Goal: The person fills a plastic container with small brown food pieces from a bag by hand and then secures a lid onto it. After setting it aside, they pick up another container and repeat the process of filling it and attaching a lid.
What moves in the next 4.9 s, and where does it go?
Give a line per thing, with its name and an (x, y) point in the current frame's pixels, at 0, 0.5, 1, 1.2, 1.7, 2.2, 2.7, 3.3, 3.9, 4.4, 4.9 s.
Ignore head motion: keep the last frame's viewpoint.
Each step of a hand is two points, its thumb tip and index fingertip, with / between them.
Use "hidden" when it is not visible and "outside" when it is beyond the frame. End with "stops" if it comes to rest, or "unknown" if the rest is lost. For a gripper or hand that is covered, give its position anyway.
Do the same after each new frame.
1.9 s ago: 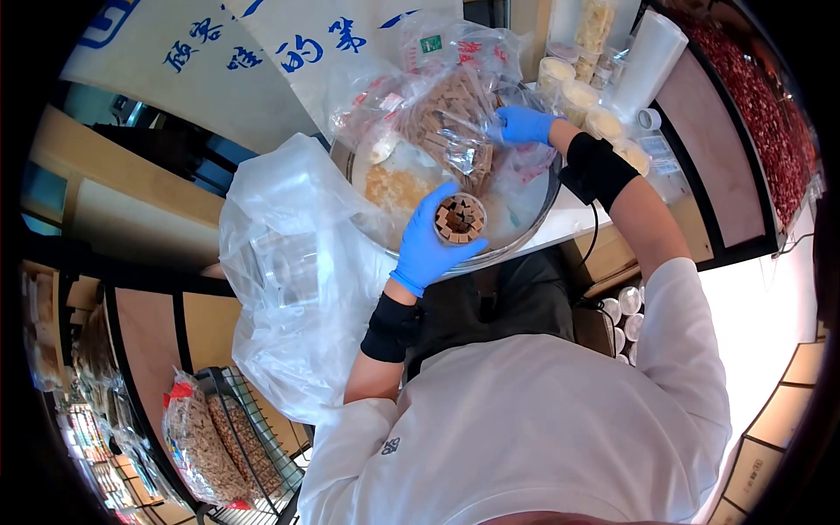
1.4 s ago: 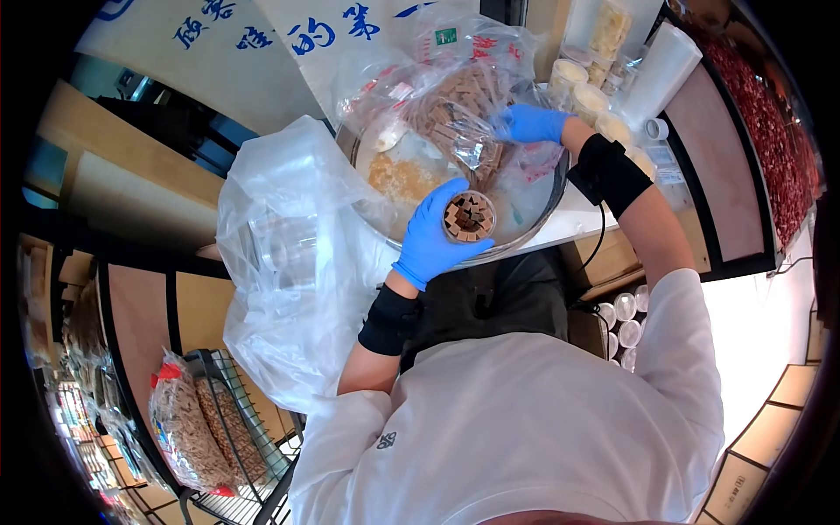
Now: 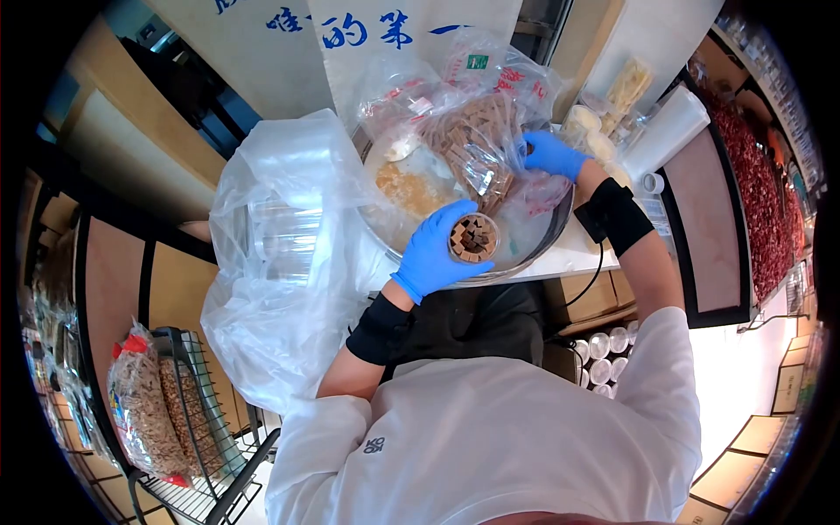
small bunch of brown food sticks: hidden (501, 206) (472, 240) (477, 240) (488, 242) (478, 236) (486, 243) hidden hidden hidden hidden
left hand: (486, 259)/(471, 201) (485, 258)/(469, 200) (488, 260)/(470, 200) (487, 259)/(472, 201) (487, 260)/(472, 202) (486, 257)/(468, 207) (485, 260)/(473, 234) (484, 257)/(467, 239) (488, 254)/(462, 229) (489, 256)/(466, 235) (489, 250)/(474, 227)
right hand: (519, 155)/(517, 148) (504, 213)/(497, 194) (479, 247)/(466, 234) (483, 250)/(466, 238) (487, 251)/(488, 235) (480, 244)/(479, 226) (485, 253)/(486, 233) (485, 257)/(485, 244) (475, 249)/(474, 233) (501, 201)/(504, 181) (513, 161)/(513, 160)

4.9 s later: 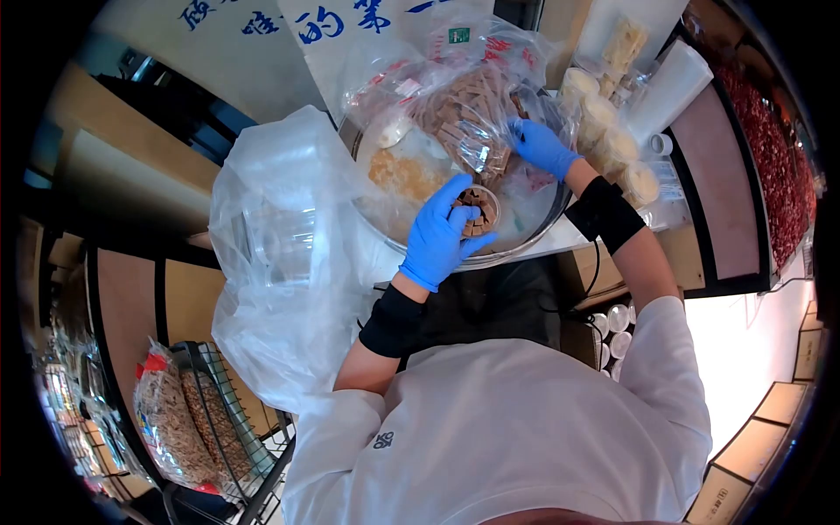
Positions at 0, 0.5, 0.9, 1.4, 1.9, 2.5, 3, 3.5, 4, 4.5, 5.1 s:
small bunch of brown food sticks: hidden hidden (540, 110) (487, 205) (487, 203) (486, 201) (482, 214) hidden hidden hidden hidden
left hand: (490, 231)/(471, 209) (493, 232)/(481, 209) (487, 223)/(470, 202) (492, 229)/(468, 175) (487, 230)/(468, 176) (490, 230)/(470, 198) (486, 230)/(463, 205) (487, 232)/(471, 196) (485, 235)/(466, 199) (488, 231)/(468, 202) (496, 234)/(481, 203)
right hand: (509, 133)/(510, 132) (509, 131)/(510, 125) (535, 110)/(541, 102) (500, 211)/(496, 193) (480, 225)/(471, 207) (497, 205)/(488, 183) (486, 220)/(476, 198) (482, 223)/(472, 204) (472, 224)/(467, 210) (516, 113)/(515, 103) (510, 137)/(510, 135)

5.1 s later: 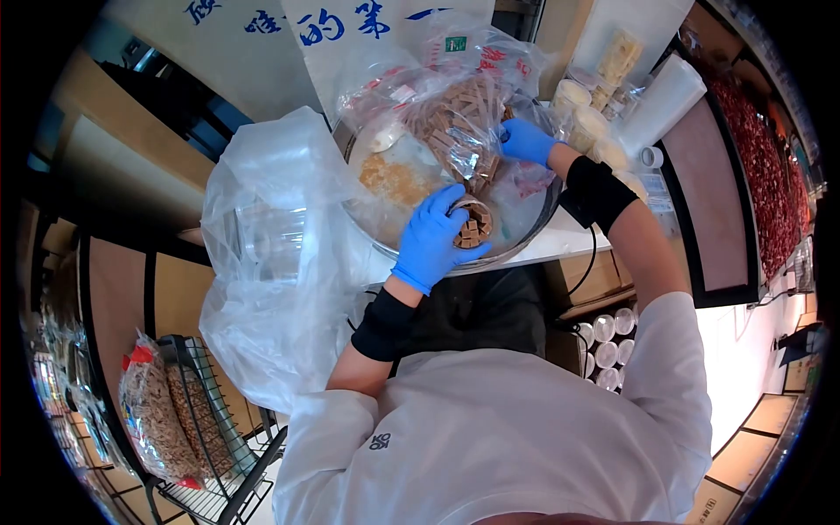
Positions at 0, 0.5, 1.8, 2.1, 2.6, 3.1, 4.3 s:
clear round plastic container of brown sticks: (469, 224) (460, 215) (461, 216) (462, 217) (468, 221) (460, 211) (464, 208)
brown food stick: hidden (516, 121) (460, 204) (455, 199) hidden hidden hidden
left hand: (482, 240)/(468, 209) (481, 230)/(461, 192) (483, 234)/(448, 180) (482, 234)/(450, 194) (484, 235)/(460, 206) (476, 223)/(446, 204) (487, 228)/(451, 197)
right hand: (500, 146)/(501, 144) (511, 130)/(510, 120) (477, 211)/(470, 200) (467, 200)/(467, 193) (499, 136)/(501, 134) (500, 147)/(503, 142) (502, 141)/(506, 143)

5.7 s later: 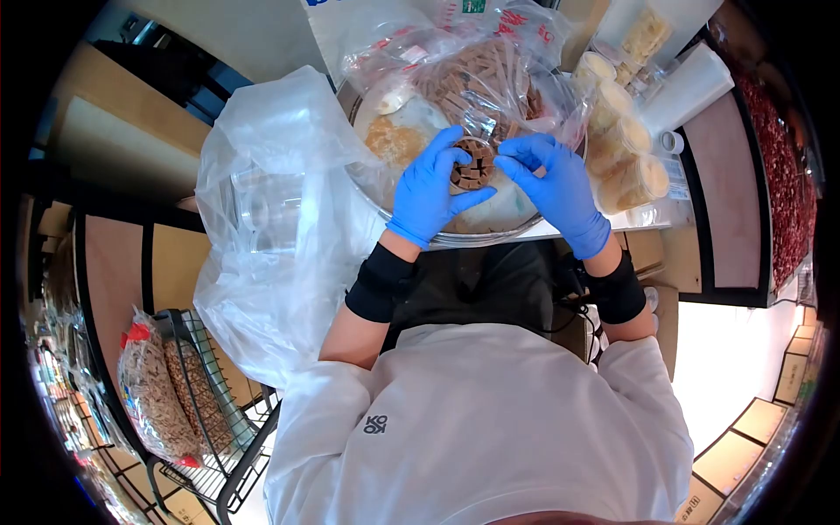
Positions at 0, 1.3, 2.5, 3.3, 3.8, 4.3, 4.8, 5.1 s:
left hand: (491, 190)/(464, 153) (490, 191)/(464, 148) (485, 191)/(469, 146) (486, 195)/(474, 148) (484, 195)/(462, 132) (484, 194)/(458, 127) (484, 191)/(457, 127) (486, 196)/(468, 134)
right hand: (502, 161)/(506, 148) (504, 160)/(503, 144) (469, 175)/(474, 156) (472, 178)/(471, 165) (471, 179)/(478, 159) (462, 169)/(474, 154) (469, 168)/(470, 150) (465, 176)/(475, 158)

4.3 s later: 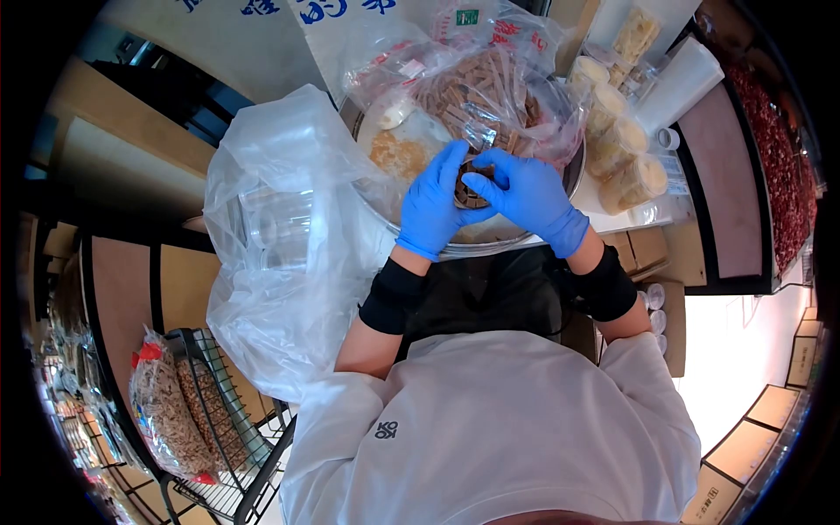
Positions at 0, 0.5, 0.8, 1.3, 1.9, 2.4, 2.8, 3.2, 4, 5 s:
clear round plastic container of brown sticks: (475, 182) (472, 182) (478, 185) (468, 176) (460, 177) (461, 175) (467, 170) (466, 166) (469, 177) (468, 177)
brown food stick: hidden hidden hidden hidden hidden hidden hidden (524, 106) (496, 124) (477, 141)
left hand: (490, 203)/(461, 140) (489, 200)/(460, 140) (491, 205)/(471, 146) (486, 194)/(465, 139) (480, 196)/(480, 152) (477, 193)/(481, 155) (484, 196)/(489, 156) (487, 195)/(492, 156) (481, 200)/(492, 177) (480, 203)/(491, 179)
right hand: (467, 181)/(478, 165) (474, 179)/(473, 161) (470, 187)/(479, 169) (486, 165)/(491, 154) (522, 122)/(519, 115) (516, 126)/(517, 116) (519, 117)/(521, 109) (521, 114)/(527, 108) (519, 129)/(514, 110) (483, 151)/(475, 131)

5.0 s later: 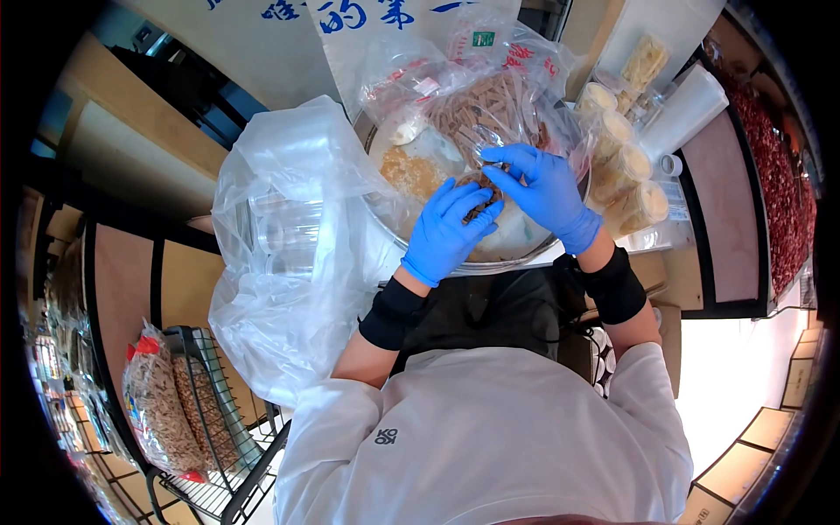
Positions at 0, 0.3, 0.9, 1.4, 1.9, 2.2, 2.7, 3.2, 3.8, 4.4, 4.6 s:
clear round plastic container of brown sticks: (478, 198) (474, 197) (476, 196) (479, 209) (480, 204) (482, 210) stops
brown food stick: (488, 164) (479, 179) hidden hidden hidden hidden hidden hidden hidden hidden hidden
brown food stick: hidden hidden hidden hidden hidden hidden (547, 117) (495, 184) (491, 189) (491, 194) hidden
left hand: (488, 224)/(500, 201) (490, 224)/(499, 201) (492, 218)/(477, 168) (494, 230)/(479, 185) (492, 228)/(474, 188) (493, 232)/(479, 196) (492, 229)/(488, 185) (495, 236)/(489, 198) (495, 238)/(491, 199) (498, 238)/(481, 188) (496, 235)/(476, 173)
right hand: (494, 174)/(488, 154) (494, 186)/(485, 166) (532, 143)/(524, 126) (535, 139)/(541, 132) (532, 144)/(538, 139) (534, 145)/(538, 143) (555, 123)/(557, 114) (514, 188)/(509, 172) (504, 199)/(503, 179) (503, 201)/(499, 182) (497, 195)/(489, 166)

